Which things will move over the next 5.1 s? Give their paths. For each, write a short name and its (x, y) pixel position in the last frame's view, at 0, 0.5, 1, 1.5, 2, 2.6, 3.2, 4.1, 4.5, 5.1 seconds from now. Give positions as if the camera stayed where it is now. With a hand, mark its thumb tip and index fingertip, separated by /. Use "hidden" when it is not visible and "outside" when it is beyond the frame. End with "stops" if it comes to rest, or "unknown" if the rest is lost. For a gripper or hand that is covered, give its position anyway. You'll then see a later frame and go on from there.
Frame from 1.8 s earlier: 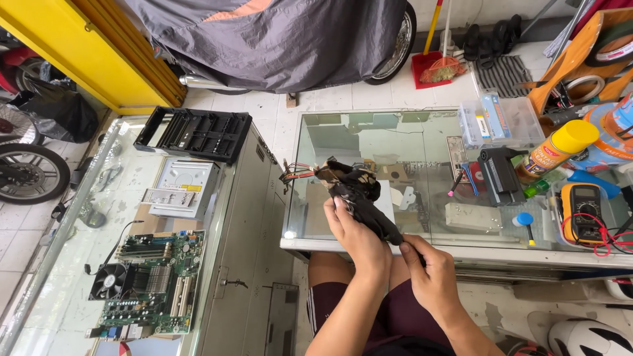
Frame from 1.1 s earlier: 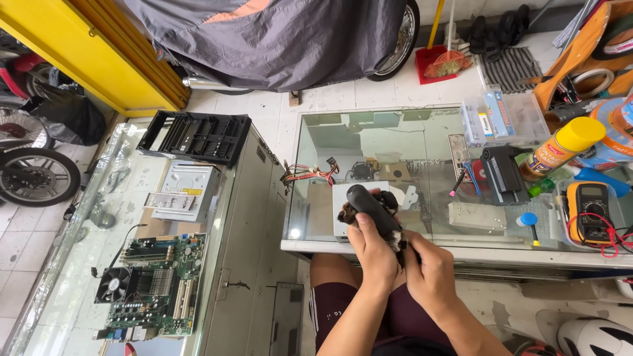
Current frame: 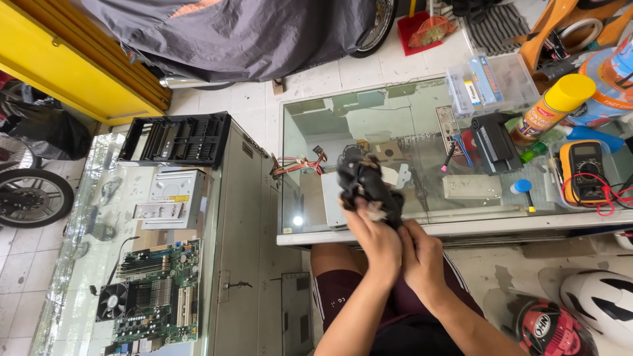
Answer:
black-handled screwdriver: (384, 203) (411, 178) (365, 204) (319, 210) (362, 217) (420, 216) (427, 178) (421, 190) stops
black patterned cloth: (368, 188) (377, 205) (392, 208) (329, 197) (364, 228) (414, 226) (389, 286) (435, 228) (432, 265) hidden
left hand: (361, 203)/(368, 192) (362, 207)/(359, 200) (369, 175)/(373, 184) (313, 211)/(324, 195) (362, 220)/(363, 213) (419, 242)/(404, 220) (359, 273)/(372, 281) (432, 312)/(449, 288) (410, 236)/(412, 218) (333, 223)/(320, 217)
right hand: (403, 228)/(398, 236) (424, 199)/(410, 197) (445, 185)/(427, 158) (386, 284)/(362, 238) (398, 236)/(359, 209) (431, 225)/(411, 212) (420, 178)/(424, 171) (462, 221)/(447, 207) (461, 257)/(450, 238) (546, 176)/(548, 168)

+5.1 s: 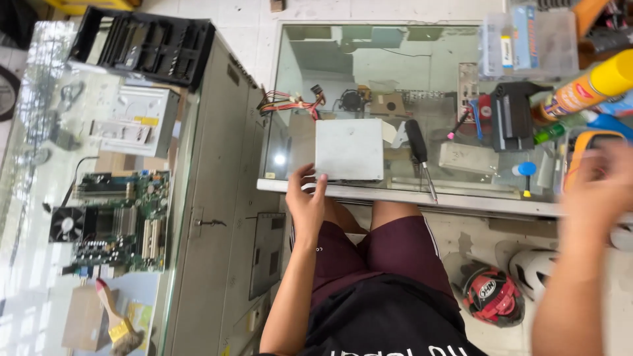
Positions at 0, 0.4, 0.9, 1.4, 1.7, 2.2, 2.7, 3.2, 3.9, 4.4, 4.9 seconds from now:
black-handled screwdriver: (420, 156) (419, 152) (446, 132) (569, 180) (599, 234) (588, 219) (489, 194) (424, 202) (396, 197) (344, 166) (334, 167)
small screw: hidden hidden hidden hidden hidden hidden (374, 214) (347, 226) (335, 220) (319, 187) hidden
left hand: (324, 177)/(311, 167) (311, 179)/(310, 170) (317, 188)/(310, 179) (421, 204)/(422, 193) (437, 161)/(452, 150) (451, 154)/(452, 152) (378, 214)/(375, 211) (346, 229)/(343, 225) (335, 223)/(331, 221) (322, 187)/(309, 169) (323, 185)/(291, 162)
right hand: (560, 163)/(565, 155) (413, 159)/(428, 142) (447, 135)/(454, 126) (571, 179)/(589, 178) (606, 234)/(616, 232) (592, 220)/(602, 210) (493, 198)/(518, 179) (426, 207)/(456, 186) (393, 200)/(423, 185) (338, 171)/(365, 146) (329, 172)/(347, 154)

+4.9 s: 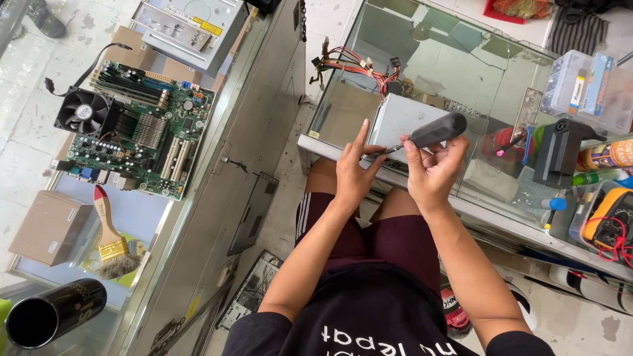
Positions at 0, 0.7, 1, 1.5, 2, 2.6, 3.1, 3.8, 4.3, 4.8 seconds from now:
black-handled screwdriver: (420, 137) (423, 135) (428, 124) (423, 129) (421, 135) (420, 130) (412, 144) (425, 131) (419, 132) (413, 130)
left hand: (383, 155)/(364, 120) (394, 156)/(390, 141) (393, 151)/(390, 143) (393, 157)/(389, 142) (409, 158)/(405, 130) (383, 155)/(386, 146) stops
right hand: (410, 142)/(438, 129) (407, 138)/(445, 124) (414, 130)/(483, 97) (453, 128)/(451, 101) (426, 130)/(470, 110) (449, 132)/(426, 117) (418, 151)/(423, 134) (445, 141)/(434, 123) (444, 140)/(427, 129) (439, 125)/(417, 131)

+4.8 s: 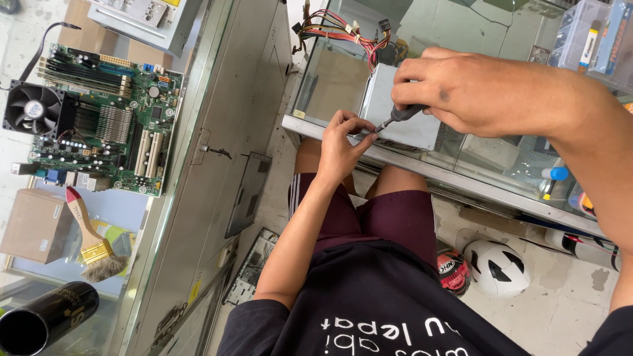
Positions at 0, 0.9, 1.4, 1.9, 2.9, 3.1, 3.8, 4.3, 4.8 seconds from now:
black-handled screwdriver: (403, 113) (413, 106) (411, 162) (495, 157) (467, 141) (466, 118) (472, 136) stops
left hand: (376, 135)/(374, 129) (376, 137)/(374, 128) (376, 135)/(374, 132) (370, 133)/(372, 130) (373, 115)/(370, 115) (337, 113)/(343, 110) (333, 124)/(339, 125) (334, 119)/(342, 121) (359, 159)/(362, 156)
right hand: (433, 105)/(408, 114) (409, 115)/(427, 99) (433, 168)/(427, 159) (514, 167)/(526, 143) (476, 155)/(492, 150) (473, 122)/(475, 108) (385, 75)/(376, 61) (388, 77)/(377, 59) (393, 160)/(393, 150)

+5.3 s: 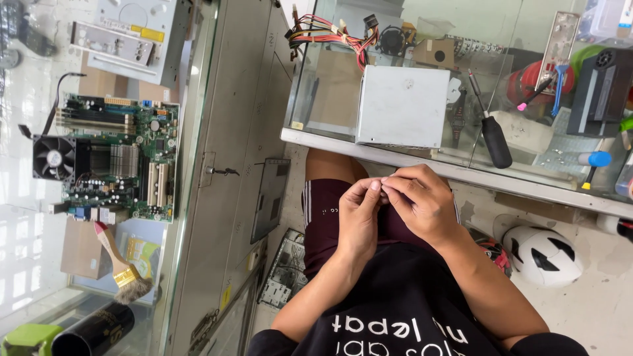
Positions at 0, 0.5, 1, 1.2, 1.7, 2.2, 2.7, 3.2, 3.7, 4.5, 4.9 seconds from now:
black-handled screwdriver: (490, 124) (490, 124) (490, 124) (490, 124) (490, 124) (489, 127) (528, 136) (439, 150) (435, 149) (397, 140) (382, 147)
small screw: (381, 184) (372, 142) (369, 141) (368, 139) (371, 138) (372, 140) (373, 142) (374, 144) (373, 142) hidden hidden
left hand: (380, 180)/(387, 177) (366, 149)/(356, 137) (363, 145)/(359, 137) (364, 145)/(362, 139) (368, 143)/(366, 140) (374, 143)/(372, 139) (369, 144)/(369, 139) stops
right hand: (386, 182)/(383, 179) (378, 138)/(377, 139) (377, 135)/(374, 136) (375, 134)/(374, 135) (376, 136)/(376, 135) (483, 155)/(506, 133) (562, 161)/(565, 148) (464, 154)/(467, 147) (457, 158)/(457, 146) (412, 143)/(423, 146) (426, 147)/(419, 161)

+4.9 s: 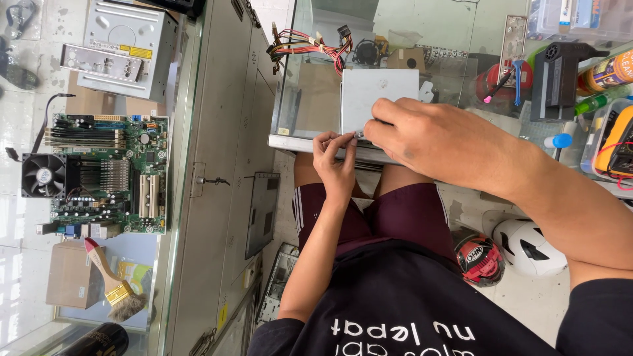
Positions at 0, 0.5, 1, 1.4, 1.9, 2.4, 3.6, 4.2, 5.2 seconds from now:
black-handled screwdriver: (364, 134) hidden hidden hidden hidden hidden hidden hidden (370, 115)
left hand: (353, 139)/(353, 134) (353, 139)/(352, 133) (355, 141)/(349, 130) (350, 137)/(349, 136) (341, 141)/(342, 148) (346, 144)/(346, 142) (356, 137)/(344, 120) (356, 137)/(352, 130) (360, 136)/(346, 131)
right hand: (402, 125)/(398, 139) (402, 128)/(385, 135) (363, 136)/(379, 109) (377, 123)/(354, 116) (380, 122)/(367, 122) (381, 125)/(364, 130) (378, 123)/(368, 120) (350, 129)/(379, 97) (362, 129)/(405, 106)

